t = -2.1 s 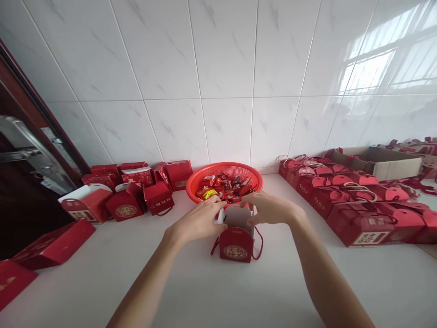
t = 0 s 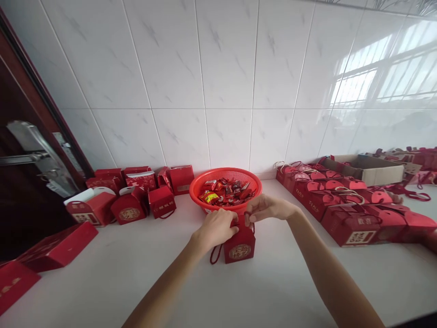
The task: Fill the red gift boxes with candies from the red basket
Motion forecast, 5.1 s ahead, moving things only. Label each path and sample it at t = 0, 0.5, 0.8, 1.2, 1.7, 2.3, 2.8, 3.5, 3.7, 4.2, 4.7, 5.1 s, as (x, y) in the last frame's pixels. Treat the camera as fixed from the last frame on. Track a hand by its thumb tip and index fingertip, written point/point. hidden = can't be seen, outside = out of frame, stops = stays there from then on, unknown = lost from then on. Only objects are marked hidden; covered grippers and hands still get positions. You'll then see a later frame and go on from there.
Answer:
red gift box with cord handles and gold emblem: (239, 241) (238, 240) (239, 239) (238, 240) (234, 240) (241, 228) (242, 228) (252, 221) (253, 224) (247, 233) (251, 235) (251, 233)
left hand: (235, 228)/(237, 229) (218, 239)/(215, 230) (220, 240)/(223, 224) (218, 223)/(224, 212) (231, 209)/(237, 198) (236, 203)/(248, 197) (237, 205)/(248, 193) (254, 217)/(243, 209) (254, 220)/(242, 216) (254, 228)/(248, 221) (253, 223)/(251, 210) (252, 215)/(251, 216)
right hand: (251, 222)/(251, 221) (238, 235)/(237, 230) (238, 237)/(238, 230) (235, 237)/(238, 230) (234, 209)/(240, 208) (236, 201)/(236, 198) (235, 200)/(233, 192) (244, 187)/(252, 188) (242, 195)/(249, 194) (250, 206)/(245, 202) (251, 200)/(250, 203) (253, 201)/(248, 202)

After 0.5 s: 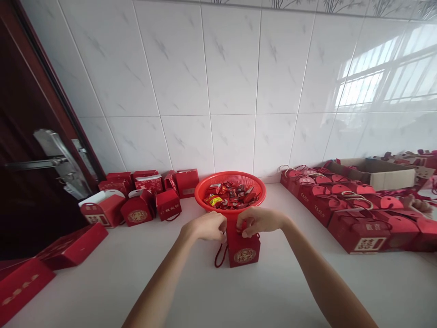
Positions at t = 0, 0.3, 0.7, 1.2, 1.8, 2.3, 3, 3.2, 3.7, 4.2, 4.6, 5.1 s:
red gift box with cord handles and gold emblem: (243, 243) (244, 242) (243, 243) (239, 243) (246, 231) (247, 231) (256, 224) (258, 227) (252, 237) stops
left hand: (223, 242)/(220, 233) (225, 243)/(228, 227) (223, 226)/(229, 215) (236, 212)/(242, 201) (240, 207)/(252, 200) (242, 208)/(253, 196) (259, 221)/(248, 212) (259, 224)/(247, 219) (259, 232)/(253, 225) (257, 226)/(256, 214) (256, 218)/(256, 219) (259, 216)/(255, 219)
right hand: (243, 239)/(242, 234) (243, 241)/(243, 234) (240, 240)/(243, 233) (239, 212)/(244, 211) (241, 204)/(241, 201) (240, 203)/(238, 195) (248, 191)/(256, 192) (246, 199)/(254, 198) (255, 210)/(250, 206) (256, 204)/(255, 206) (258, 205)/(253, 205) (258, 204)/(253, 203)

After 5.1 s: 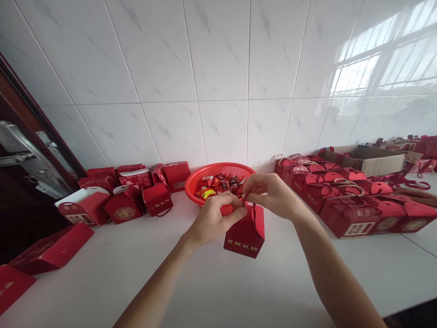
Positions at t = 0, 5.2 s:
right hand: (249, 196)/(243, 196) (241, 248)/(235, 250)

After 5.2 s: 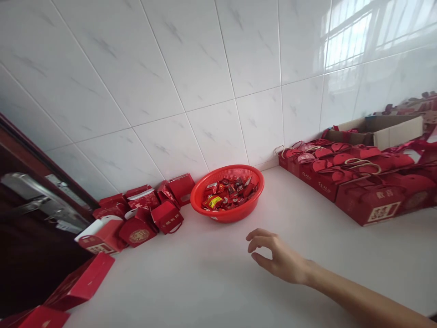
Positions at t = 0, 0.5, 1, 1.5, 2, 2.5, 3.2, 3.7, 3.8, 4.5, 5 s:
red gift bag with oval window: (182, 189) (182, 189) (182, 189) (181, 188) (182, 187) (182, 182) (182, 175) (212, 223) (229, 243) (233, 246) (232, 249)
right hand: (256, 255)/(250, 258) (256, 259)/(250, 266) (256, 254)/(247, 256) (256, 253)/(247, 253) (252, 259)/(246, 257) (252, 261)/(246, 258) (256, 263)/(246, 261) (247, 254)/(247, 214) (247, 257)/(245, 215) (245, 263)/(240, 234) (240, 192)/(238, 190)

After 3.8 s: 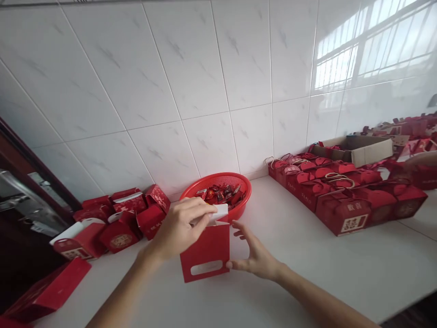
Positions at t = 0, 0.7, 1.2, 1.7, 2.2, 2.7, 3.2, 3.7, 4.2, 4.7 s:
red gift bag with oval window: (206, 246) (215, 253) stops
handful of small wrapped candies: hidden hidden hidden hidden hidden (208, 194) (203, 193) (198, 192) (196, 197) (197, 196)
left hand: (207, 207)/(212, 210) (217, 224)/(221, 223) (200, 210)/(208, 207) (212, 214)/(215, 218) (211, 214)/(206, 228) (212, 212)/(213, 202) (212, 197)/(212, 192) (200, 192)/(200, 189) (204, 195)/(201, 193) (201, 193)/(200, 193)
right hand: (228, 265)/(231, 223) (226, 272)/(225, 242) (228, 200)/(227, 198) (222, 222)/(217, 215) (222, 218)/(218, 215) (206, 197)/(210, 193) (206, 190)/(211, 193) (212, 190)/(212, 185) (208, 187)/(212, 185) (212, 200)/(203, 202)

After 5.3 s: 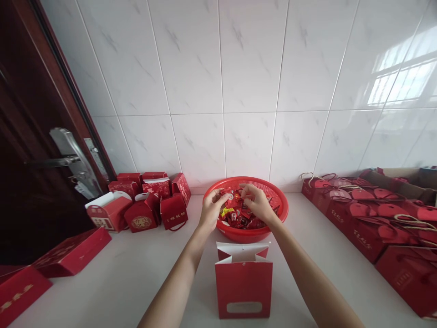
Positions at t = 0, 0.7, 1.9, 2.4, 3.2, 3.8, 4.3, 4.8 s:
right hand: (246, 202)/(239, 200) (237, 227)/(234, 222) (236, 191)/(239, 189) (239, 187)/(241, 186) (239, 188)/(236, 185) (240, 189)/(240, 184) (240, 192)/(240, 187) (240, 198)/(239, 192)

